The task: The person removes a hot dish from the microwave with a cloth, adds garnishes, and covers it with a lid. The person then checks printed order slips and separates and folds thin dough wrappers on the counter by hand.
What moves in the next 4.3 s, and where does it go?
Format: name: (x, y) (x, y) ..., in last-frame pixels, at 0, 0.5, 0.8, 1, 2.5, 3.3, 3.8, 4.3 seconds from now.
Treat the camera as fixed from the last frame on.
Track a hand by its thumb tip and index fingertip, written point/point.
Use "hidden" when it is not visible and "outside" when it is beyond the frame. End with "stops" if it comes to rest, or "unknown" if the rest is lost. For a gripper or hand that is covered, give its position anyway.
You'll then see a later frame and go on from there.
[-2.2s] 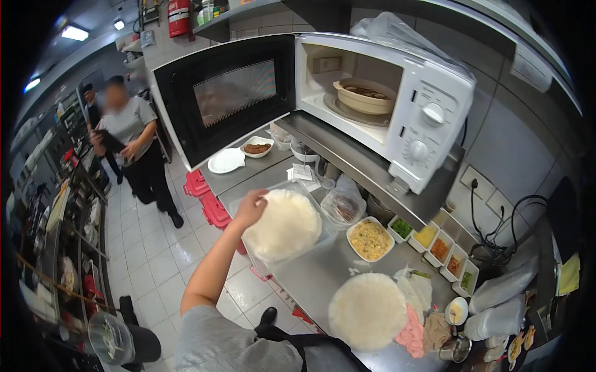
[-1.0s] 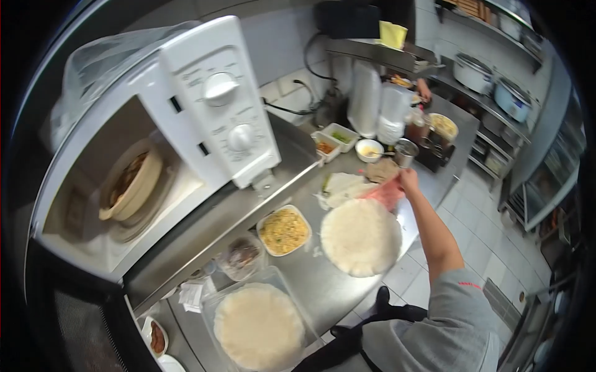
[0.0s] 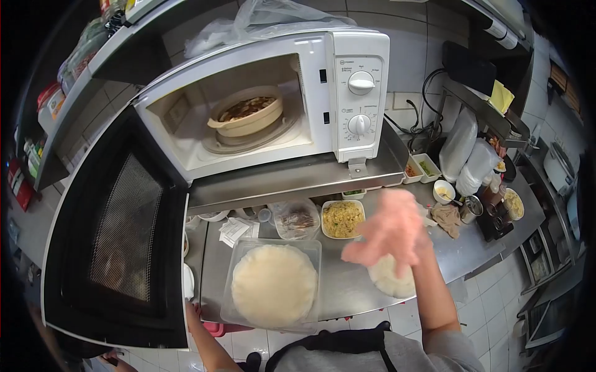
pink cloth: (389, 232) (261, 133) (265, 131) (266, 132) (518, 245) (504, 259) (489, 255) (492, 244)
clay pot of tofu stew: (247, 113) (235, 116) (240, 112) (240, 112) (470, 226) (482, 250) (465, 247) (457, 247)
white round plate: (188, 281) (189, 284) hidden hidden (401, 271) (454, 247) stops
left hand: (184, 296)/(188, 301) (175, 295)/(178, 296) (172, 287)/(173, 288) (175, 289)/(175, 290) (379, 271)/(376, 256) (452, 261)/(455, 244) (429, 241)/(430, 229) (427, 245)/(430, 241)
right hand: (385, 216)/(382, 214) (262, 106)/(261, 111) (263, 104)/(262, 111) (264, 102)/(264, 108) (504, 225)/(494, 215) (496, 260)/(495, 253) (479, 259)/(478, 253) (487, 247)/(484, 246)

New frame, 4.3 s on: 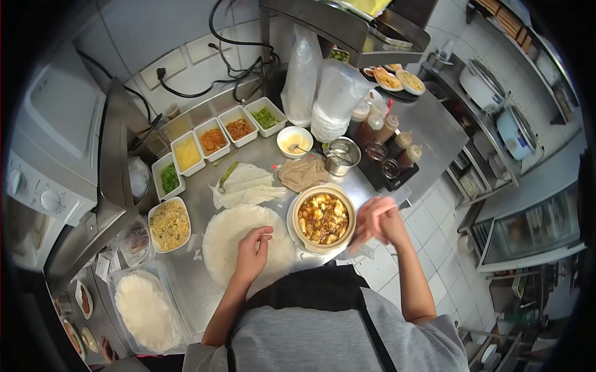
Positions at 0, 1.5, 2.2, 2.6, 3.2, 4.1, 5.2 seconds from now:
pink cloth: (371, 220) (363, 191) stops
small metal sauce spoon: hidden hidden hidden hidden hidden (396, 147) (375, 174)
left hand: (264, 237)/(269, 229) (237, 262)/(238, 256) (251, 255)/(252, 248) (251, 257)/(253, 250) (258, 254)/(259, 247) (271, 246)/(273, 239) (269, 243)/(273, 236)
right hand: (374, 209)/(369, 207) (291, 147)/(291, 147) (325, 211)/(322, 209) (327, 209)/(318, 205) (361, 180)/(352, 171) (409, 151)/(407, 148) (395, 176)/(390, 174)

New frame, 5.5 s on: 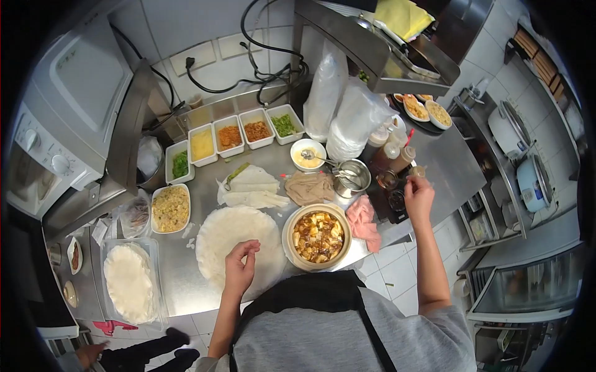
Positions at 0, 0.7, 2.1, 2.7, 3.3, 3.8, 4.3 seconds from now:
pink cloth: (363, 221) (363, 221) (363, 221) (363, 221) (363, 221) (366, 230) (363, 235)
microwave door: (33, 270) (33, 270) (32, 275) (34, 203) (26, 192) (29, 186) (29, 186)
white plastic spoon: hidden hidden (326, 223) (340, 221) (306, 128) (290, 131) (290, 131)
left hand: (251, 250)/(256, 244) (246, 252)/(234, 235) (66, 337)/(52, 324) (67, 220)/(52, 207) (73, 197)/(58, 184) (204, 233)/(209, 223) (230, 242)/(235, 234)
right hand: (411, 182)/(410, 178) (293, 130)/(293, 128) (346, 234)/(345, 233) (358, 235)/(359, 232) (319, 135)/(313, 136) (340, 197)/(344, 198) (350, 211)/(350, 210)

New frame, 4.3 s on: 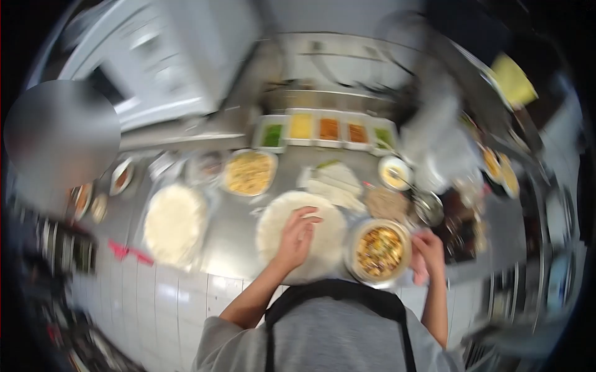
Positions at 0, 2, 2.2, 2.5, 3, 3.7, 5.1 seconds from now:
pink cloth: (420, 265) hidden hidden (179, 228) (197, 230) outside (399, 294)
clay pot lid: (99, 207) hidden hidden (98, 205) (104, 200) (339, 267) (379, 250)

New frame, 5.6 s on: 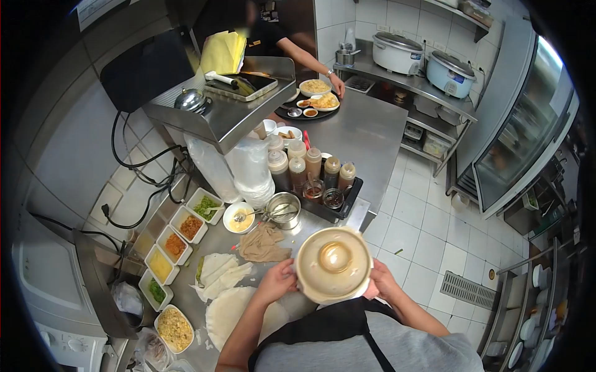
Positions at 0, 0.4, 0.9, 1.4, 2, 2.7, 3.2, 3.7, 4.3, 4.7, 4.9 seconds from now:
pink cloth: (372, 288) (410, 247) (381, 190) (352, 163) (385, 131) (296, 265) stops
clay pot of tofu stew: (333, 269) (406, 199) (372, 144) (338, 122) (329, 118) stops
white round plate: (333, 277) (403, 214) (373, 153) (340, 129) (330, 126) stops
clay pot lid: (333, 262) (408, 188) (372, 136) (336, 117) (328, 113) stops
stack of thin round dough wrappers: (240, 318) (240, 318) (240, 318) (240, 318) (240, 318) (247, 323) (208, 342) (238, 328) stops
left hand: (296, 275)/(298, 260) (313, 247)/(315, 239) (306, 243)/(301, 234) (305, 246)/(296, 238) (302, 273)/(293, 264) (241, 350)/(234, 347) (232, 342)/(213, 329) (257, 314)/(253, 310) (258, 317)/(254, 309) (252, 316)/(253, 311) (250, 316)/(252, 311)
right hand: (362, 269)/(357, 257) (424, 215)/(420, 204) (384, 157)/(383, 153) (349, 133)/(349, 134) (379, 115)/(373, 123) (271, 332)/(253, 323) (235, 333)/(221, 323) (253, 307)/(248, 308) (253, 309)/(249, 314) (257, 315)/(250, 315) (259, 313)/(250, 314)

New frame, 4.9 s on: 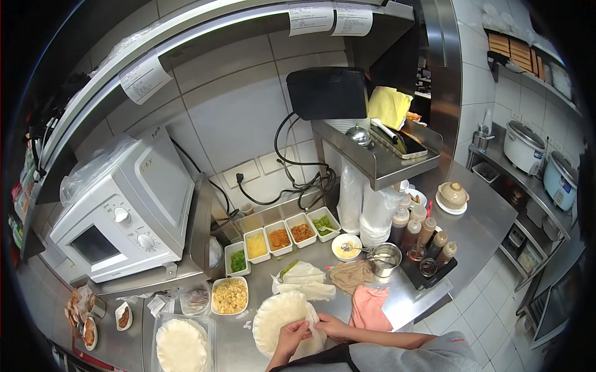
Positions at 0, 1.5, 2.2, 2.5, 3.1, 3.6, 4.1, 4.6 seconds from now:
white bowl of fried rice: (229, 297) (288, 301) (483, 231) (481, 227) (472, 215) stops
stack of thin round dough wrappers: (287, 325) (317, 313) (317, 313) (317, 313) (307, 314) (309, 314) (300, 319) (294, 324)
left hand: (307, 323)/(310, 321) (278, 319)/(275, 307) (404, 268)/(407, 255) (304, 293)/(299, 283) (334, 323)/(326, 318) (321, 318)/(320, 319) (325, 321)/(316, 313) (315, 323)/(314, 316)
right hand: (313, 326)/(305, 323) (339, 309)/(333, 296) (492, 242)/(492, 235) (482, 234)/(479, 232) (481, 220)/(477, 220) (351, 309)/(344, 313) (326, 312)/(320, 311) (320, 313)/(315, 315)

